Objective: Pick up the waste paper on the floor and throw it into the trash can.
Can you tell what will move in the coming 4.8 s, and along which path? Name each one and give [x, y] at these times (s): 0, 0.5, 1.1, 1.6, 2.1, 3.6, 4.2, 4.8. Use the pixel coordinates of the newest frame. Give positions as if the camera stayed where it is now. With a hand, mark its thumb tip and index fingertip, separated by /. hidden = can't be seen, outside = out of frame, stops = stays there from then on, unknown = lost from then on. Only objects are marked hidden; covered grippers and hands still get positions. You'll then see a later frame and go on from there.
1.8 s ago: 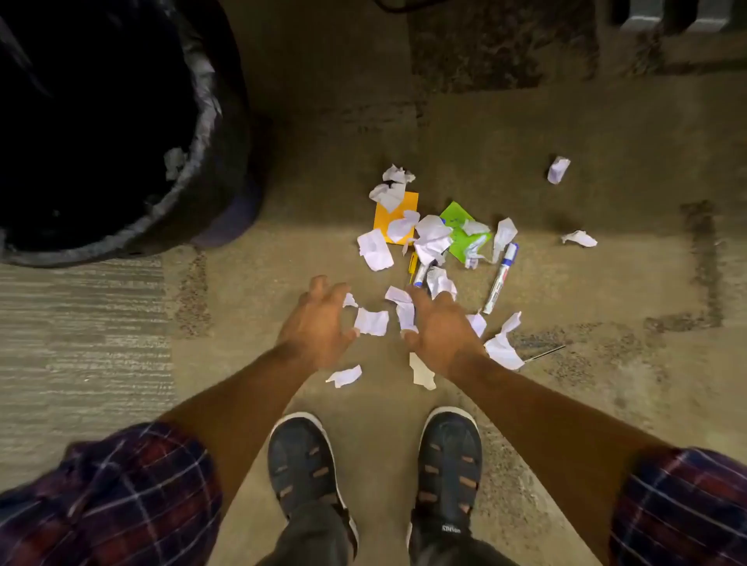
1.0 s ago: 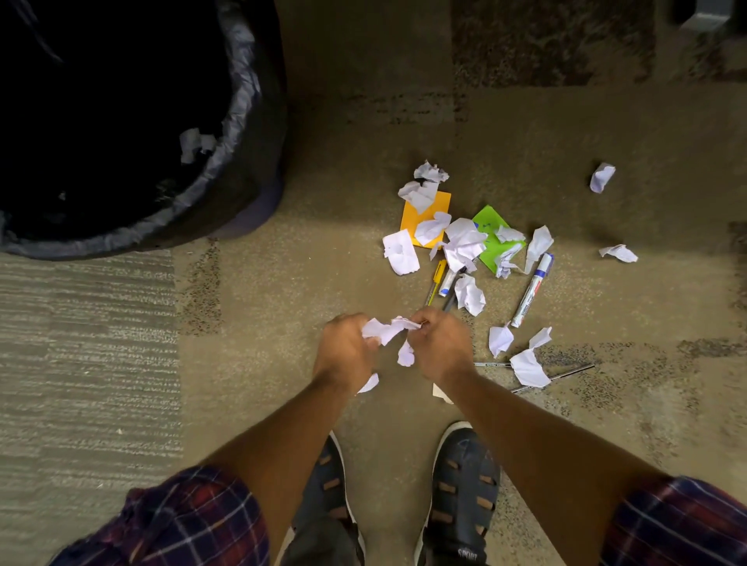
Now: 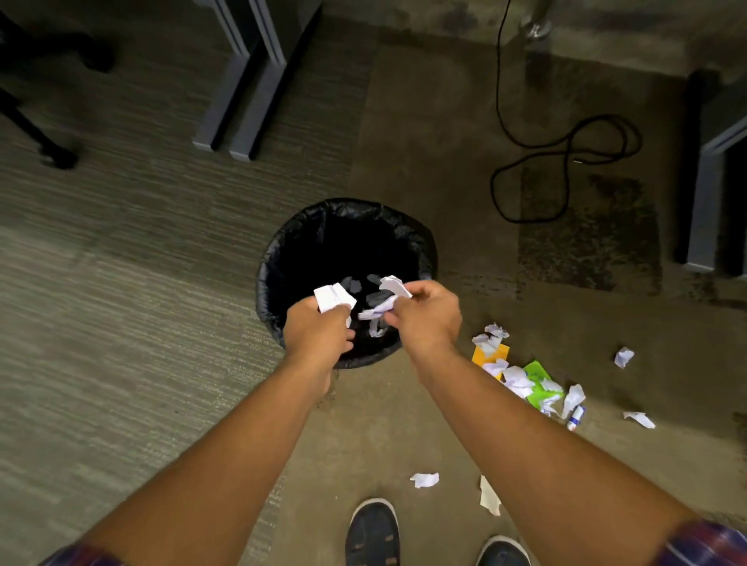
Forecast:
white paper scrap: [469, 381] [469, 381] [469, 381] [469, 381] [469, 381] [469, 384] [451, 405] [447, 437]
crumpled white paper: [518, 425] [518, 425] [518, 425] [518, 425] [518, 425] [516, 424] [573, 457] hidden
left hand: [342, 304]/[345, 301] [344, 303]/[339, 283] [455, 423]/[459, 399] [440, 495]/[439, 471] [457, 482]/[464, 484] [472, 393]/[463, 375] [456, 421]/[448, 415] [455, 439]/[450, 441]
right hand: [397, 306]/[394, 292] [437, 304]/[439, 292] [553, 424]/[552, 414] [562, 489]/[587, 489] [554, 482]/[583, 472] [511, 430]/[529, 423] [576, 464]/[581, 455] [551, 507]/[574, 499]

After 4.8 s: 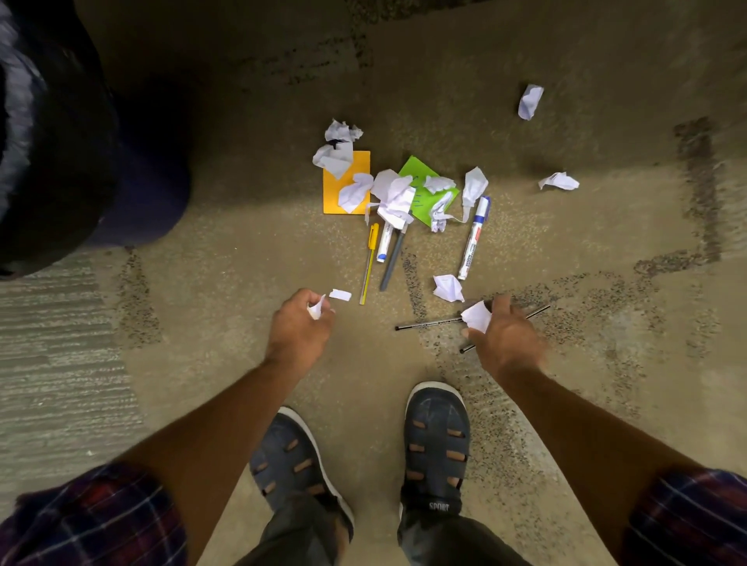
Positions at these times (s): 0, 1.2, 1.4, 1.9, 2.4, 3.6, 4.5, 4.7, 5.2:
white paper scrap: [316, 308] outside outside hidden hidden hidden hidden hidden hidden
small white paper scrap: [447, 287] hidden hidden hidden hidden [443, 296] [433, 187] hidden hidden
crumpled white paper scraps: [336, 149] [336, 149] [336, 149] [336, 149] [336, 149] [336, 149] [336, 149] [344, 143] [316, 133]
left hand: [328, 306]/[323, 312] outside outside outside outside [336, 294]/[335, 299] [324, 132]/[316, 162] [360, 165]/[341, 143] [319, 150]/[330, 144]
right hand: [469, 332]/[493, 311] outside outside outside outside [446, 292]/[450, 280] [419, 188]/[423, 165] [380, 219]/[391, 160] [396, 194]/[387, 184]

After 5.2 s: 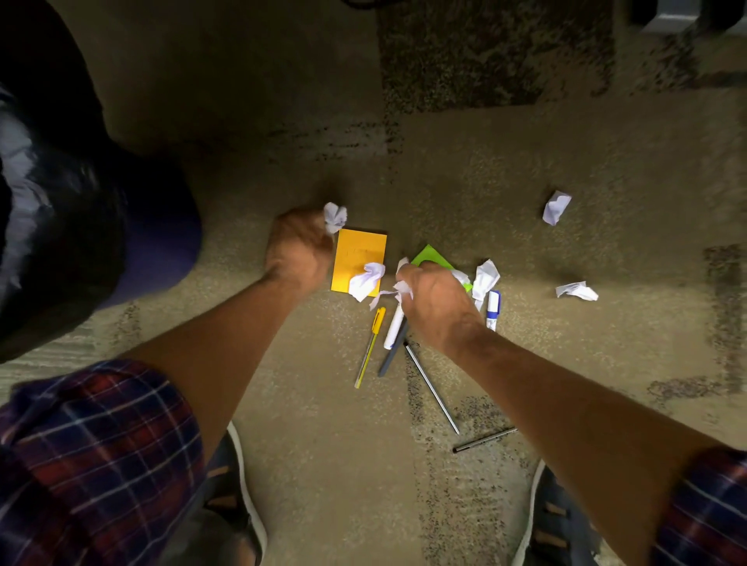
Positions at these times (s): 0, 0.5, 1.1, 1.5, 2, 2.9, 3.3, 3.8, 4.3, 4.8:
crumpled white paper scraps: [335, 217] [276, 259] outside outside hidden hidden hidden hidden hidden hidden
large crumpled white paper: [403, 286] [414, 297] outside outside hidden hidden hidden hidden hidden hidden
crumpled white paper: [366, 280] [366, 280] [366, 280] [366, 280] [366, 280] [366, 280] [364, 279] [375, 283] [366, 274] [398, 273]
crumpled white paper scraps: [454, 295] [454, 295] [454, 295] [454, 295] [454, 295] [454, 295] [454, 295] [456, 279] [493, 272] [515, 275]
left hand: [336, 231]/[348, 235] [291, 286]/[274, 302] outside outside outside [214, 293]/[210, 268] [350, 298]/[353, 276] [373, 284]/[370, 280] [366, 289]/[362, 275] [403, 293]/[397, 279]
right hand: [408, 287]/[401, 272] [402, 298]/[400, 294] outside outside outside [345, 298]/[360, 271] [451, 327]/[465, 269] [465, 309]/[449, 283] [496, 269]/[490, 266] [510, 274]/[519, 264]

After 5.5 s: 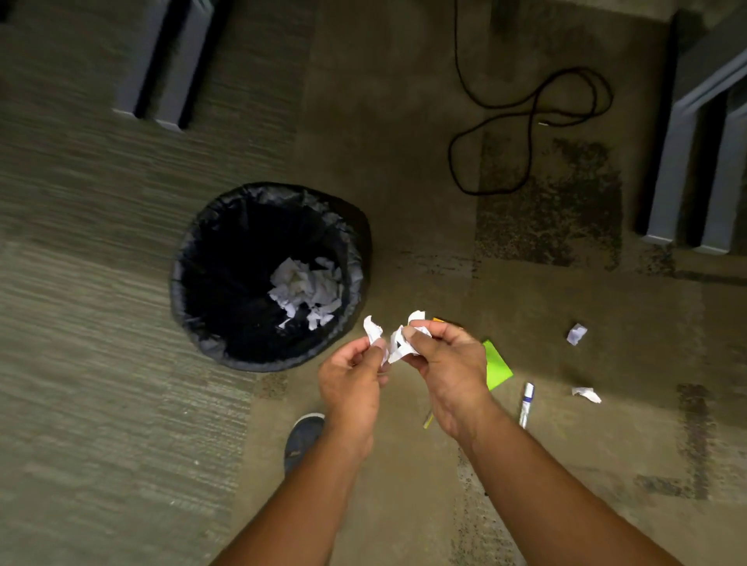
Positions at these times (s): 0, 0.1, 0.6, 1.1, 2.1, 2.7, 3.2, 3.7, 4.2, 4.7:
crumpled white paper: [372, 330] [332, 319] [263, 296] hidden hidden hidden hidden hidden hidden hidden
crumpled white paper scraps: [405, 338] [368, 325] [294, 297] hidden hidden hidden hidden hidden hidden hidden
folded white paper scrap: [577, 334] [577, 334] [577, 334] [577, 334] [577, 334] [581, 335] [558, 366] [481, 346] [335, 315] hidden
twisted white paper scrap: [587, 394] [587, 394] [587, 394] [587, 394] [587, 394] [580, 398] [595, 397] [536, 355] [389, 320] hidden
left hand: [376, 341]/[376, 336] [339, 329]/[338, 323] [256, 306]/[260, 304] [256, 285]/[266, 290] [535, 342]/[540, 337] [582, 345]/[585, 331] [557, 363]/[556, 361] [481, 346]/[484, 344] [319, 317]/[325, 309] [252, 312]/[252, 301]
right hand: [401, 331]/[406, 327] [366, 319]/[372, 315] [285, 288]/[292, 284] [327, 294]/[331, 288] [621, 418]/[620, 412] [586, 401]/[582, 393] [594, 397]/[599, 399] [536, 357]/[541, 361] [386, 322]/[389, 326] [319, 317]/[314, 312]

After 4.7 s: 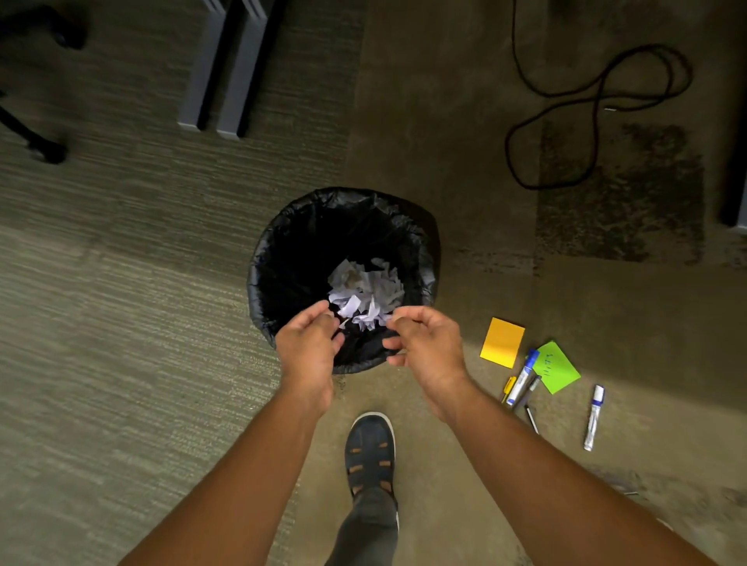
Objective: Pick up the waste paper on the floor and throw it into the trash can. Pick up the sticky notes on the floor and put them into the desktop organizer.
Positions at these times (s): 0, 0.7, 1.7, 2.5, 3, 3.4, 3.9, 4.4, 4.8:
orange sticky note pad: [502, 342] [502, 342] [507, 343] [557, 343] [673, 406] outside hidden hidden hidden
green sticky note pad: [554, 366] [554, 366] [550, 364] [605, 350] [669, 346] outside hidden hidden hidden
left hand: [329, 316]/[327, 305] [495, 352]/[499, 335] [505, 357]/[480, 340] [540, 352]/[539, 348] [631, 375]/[652, 355] [642, 356]/[726, 300] unknown
right hand: [397, 321]/[391, 316] [530, 377]/[527, 371] [556, 383]/[574, 368] [620, 370]/[625, 367] [715, 387]/[727, 375] outside unknown

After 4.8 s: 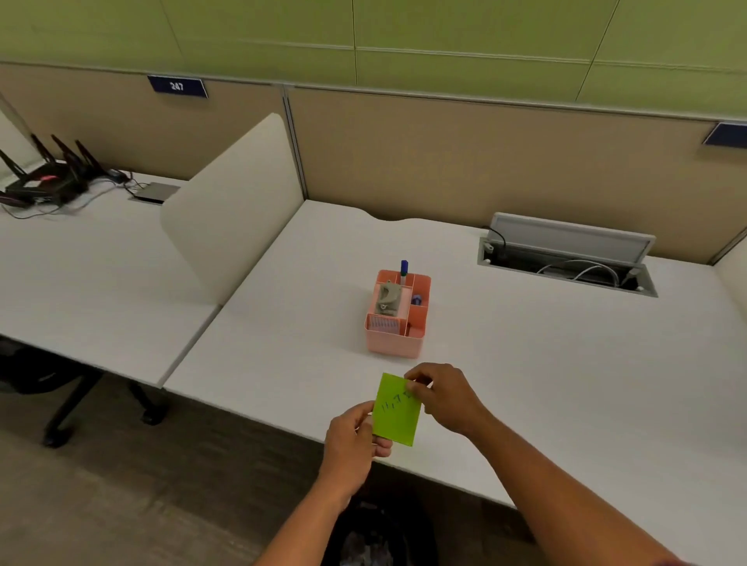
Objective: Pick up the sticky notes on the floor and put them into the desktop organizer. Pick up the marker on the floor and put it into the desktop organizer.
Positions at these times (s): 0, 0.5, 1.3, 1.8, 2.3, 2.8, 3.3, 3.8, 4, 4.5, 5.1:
green sticky note pad: [396, 408] [398, 302] [385, 322] [387, 324] [387, 324] [387, 324] hidden hidden hidden hidden hidden
left hand: [365, 416]/[383, 405] [376, 303]/[385, 294] [379, 326]/[373, 311] [393, 355]/[369, 325] [421, 508]/[394, 448] outside outside outside outside outside outside
right hand: [411, 384]/[406, 384] [406, 285]/[398, 288] [388, 327]/[391, 312] [427, 355]/[437, 326] [456, 510]/[487, 463] outside outside outside outside outside outside

